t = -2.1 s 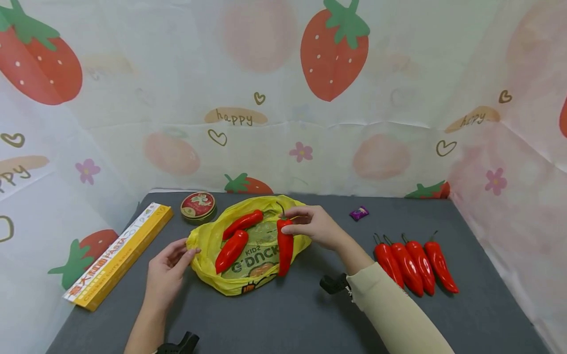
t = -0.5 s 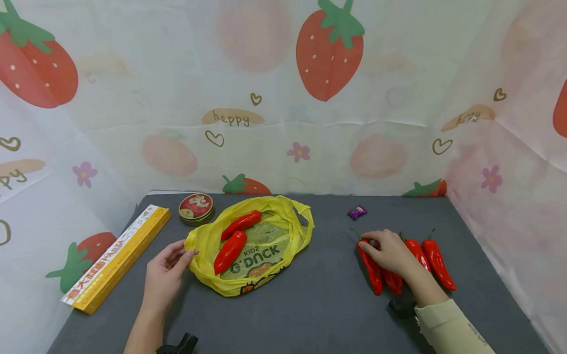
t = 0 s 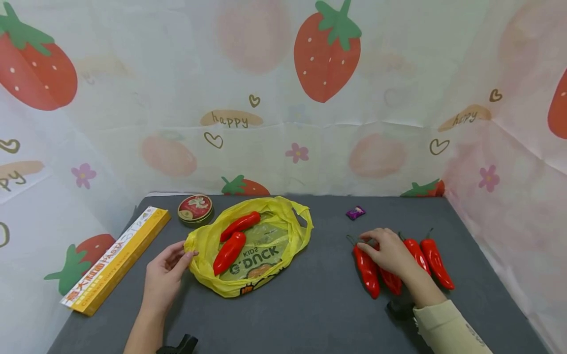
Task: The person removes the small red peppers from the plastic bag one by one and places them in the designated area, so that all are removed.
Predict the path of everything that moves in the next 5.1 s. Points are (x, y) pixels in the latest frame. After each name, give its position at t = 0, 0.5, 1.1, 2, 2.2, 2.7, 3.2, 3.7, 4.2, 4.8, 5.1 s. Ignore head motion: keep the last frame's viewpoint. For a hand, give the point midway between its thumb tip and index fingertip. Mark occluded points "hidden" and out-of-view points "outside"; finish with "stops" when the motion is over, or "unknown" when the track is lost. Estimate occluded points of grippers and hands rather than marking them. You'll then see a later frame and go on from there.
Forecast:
small red pepper: (229, 253) (229, 253) (229, 253) (229, 253) (229, 253) (229, 253) (233, 253) (230, 252) (267, 238) (317, 252) (334, 256)
right hand: (349, 239) (352, 243) (356, 242) (305, 215) (282, 211) (245, 223) (244, 242) (239, 232) (263, 211) (308, 223) (323, 229)

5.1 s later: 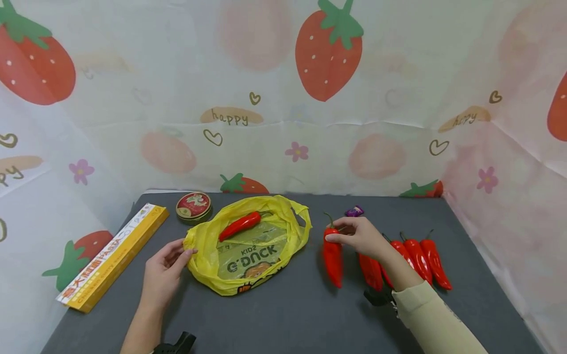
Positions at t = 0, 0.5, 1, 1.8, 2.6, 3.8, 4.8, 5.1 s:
small red pepper: (332, 256) (351, 266) (362, 268) stops
small red pepper: (240, 225) (240, 225) (240, 225) (240, 225) (240, 225) (237, 226) (228, 224) (231, 221)
right hand: (322, 229) (336, 237) (346, 238) (348, 234) (308, 218) (246, 212) (236, 215) (240, 201)

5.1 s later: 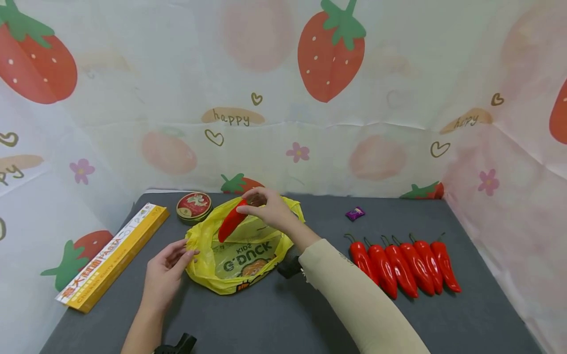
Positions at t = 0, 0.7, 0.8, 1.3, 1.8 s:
small red pepper: (232, 221) (290, 241) (300, 242) (338, 257) (348, 268)
right hand: (240, 202) (286, 214) (294, 216) (325, 230) (333, 238)

